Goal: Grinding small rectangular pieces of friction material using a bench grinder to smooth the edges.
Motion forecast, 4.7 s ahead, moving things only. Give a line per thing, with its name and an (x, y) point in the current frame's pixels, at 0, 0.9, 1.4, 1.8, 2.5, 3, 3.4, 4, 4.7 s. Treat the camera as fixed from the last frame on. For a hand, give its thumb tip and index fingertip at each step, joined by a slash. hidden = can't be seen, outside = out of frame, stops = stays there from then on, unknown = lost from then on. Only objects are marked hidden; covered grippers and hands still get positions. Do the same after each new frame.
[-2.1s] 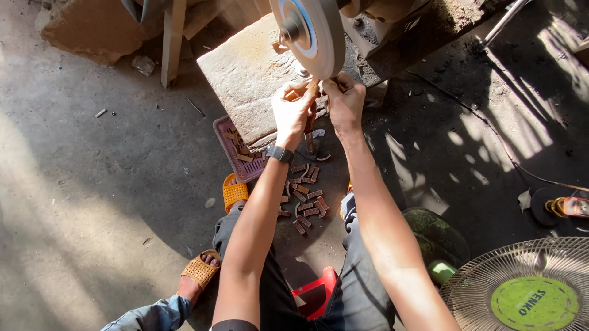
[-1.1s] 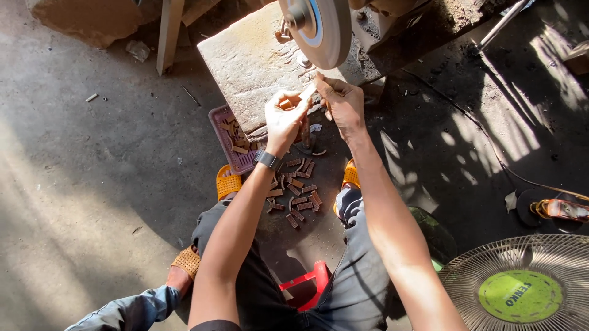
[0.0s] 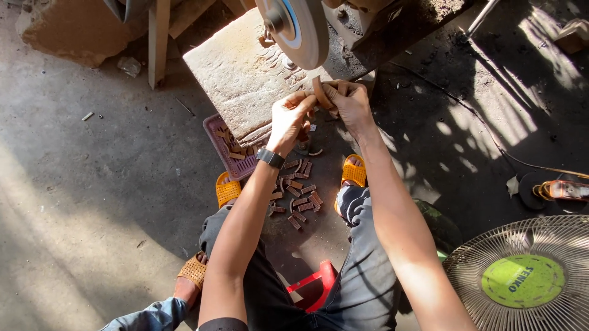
small curved brown friction piece: (320, 92) (311, 79) (303, 78) (302, 76) (305, 78) (308, 78) (304, 77) (303, 77) (298, 80)
left hand: (314, 97)/(315, 94) (312, 88)/(311, 84) (305, 85)/(303, 85) (305, 84)/(302, 85) (309, 83)/(307, 83) (311, 82)/(309, 81) (307, 83)/(305, 81) (306, 83)/(305, 81) (297, 88)/(298, 87)
right hand: (317, 84)/(328, 101) (314, 73)/(317, 87) (301, 73)/(308, 91) (303, 73)/(311, 91) (306, 69)/(321, 93) (306, 69)/(324, 95) (305, 69)/(319, 94) stops

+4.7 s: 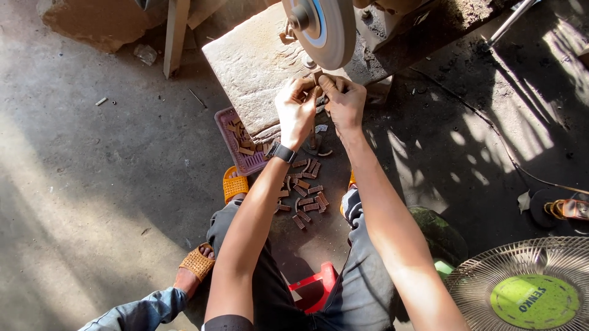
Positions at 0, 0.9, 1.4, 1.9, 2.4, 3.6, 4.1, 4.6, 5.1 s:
small curved brown friction piece: (318, 78) (330, 74) (313, 73) (326, 75) (319, 78) (318, 79) (327, 81) (316, 71) (317, 79)
left hand: (316, 86)/(317, 85) (323, 72)/(321, 73) (311, 79)/(308, 79) (324, 80)/(317, 82) (318, 85)/(311, 87) (315, 97)/(309, 94) (315, 84)/(313, 86) (315, 74)/(314, 77) (315, 87)/(307, 83)
right hand: (322, 70)/(337, 96) (336, 64)/(345, 88) (319, 72)/(323, 83) (334, 74)/(327, 77) (328, 82)/(321, 85) (315, 86)/(317, 90) (327, 83)/(333, 87) (332, 67)/(329, 79) (323, 75)/(320, 80)

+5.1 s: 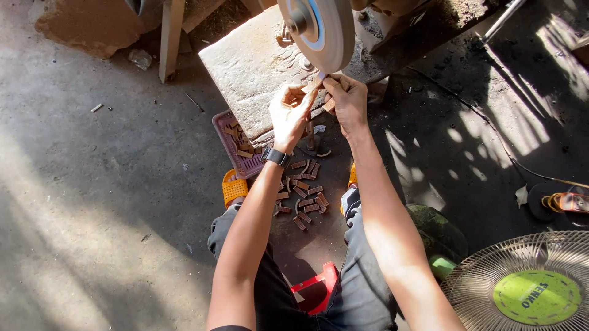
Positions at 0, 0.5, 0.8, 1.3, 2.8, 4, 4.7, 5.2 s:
small curved brown friction piece: (317, 82) (316, 83) (321, 80) (322, 79) (338, 93) (319, 79) stops
left hand: (314, 90)/(306, 86) (314, 87)/(306, 88) (320, 78)/(314, 81) (323, 80)/(315, 81) (343, 105)/(339, 98) (319, 84)/(319, 85) stops
right hand: (322, 77)/(320, 83) (324, 85)/(319, 83) (331, 76)/(325, 73) (329, 76)/(324, 78) (340, 88)/(343, 90) (320, 78)/(324, 80) stops

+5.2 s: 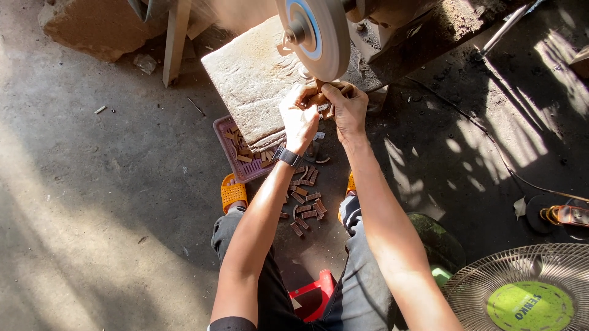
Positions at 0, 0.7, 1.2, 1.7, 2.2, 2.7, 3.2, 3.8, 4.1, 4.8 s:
small curved brown friction piece: (320, 85) (325, 86) (318, 87) (325, 86) (310, 89) (324, 99) (317, 93) (325, 84) (332, 85) (316, 90)
left hand: (320, 94)/(321, 92) (327, 90)/(328, 88) (319, 92)/(319, 90) (327, 91)/(327, 86) (308, 98)/(312, 94) (317, 102)/(305, 92) (310, 95)/(309, 96) (318, 82)/(319, 85) (327, 81)/(324, 82) (316, 99)/(309, 93)
right hand: (323, 85)/(327, 87) (328, 83)/(334, 88) (321, 85)/(324, 89) (328, 82)/(333, 89) (316, 88)/(320, 90) (327, 94)/(329, 96) (325, 90)/(328, 88) (333, 75)/(337, 82) (340, 77)/(340, 82) (324, 92)/(324, 88)

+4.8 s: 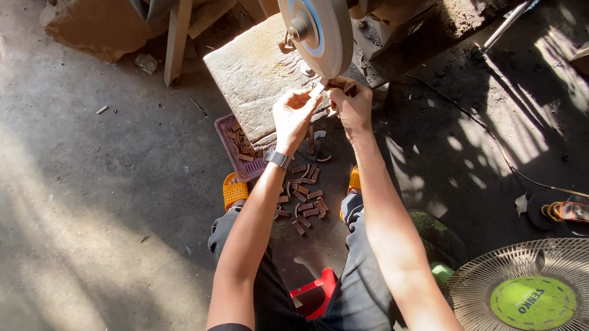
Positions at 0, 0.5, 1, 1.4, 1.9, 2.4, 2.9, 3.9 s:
small curved brown friction piece: (319, 87) (319, 87) (320, 85) (323, 86) (316, 100) (339, 81) (306, 81) (317, 87)
left hand: (320, 96)/(312, 90) (322, 94)/(314, 93) (322, 87)/(313, 87) (324, 89)/(316, 88) (312, 107)/(308, 95) (330, 87)/(330, 89) (303, 86)/(302, 87) (318, 93)/(312, 90)
right hand: (327, 89)/(327, 85) (327, 90)/(327, 81) (323, 87)/(323, 82) (325, 87)/(326, 87) (319, 106)/(325, 113) (344, 84)/(347, 91) (324, 79)/(327, 85) (326, 93)/(320, 82)

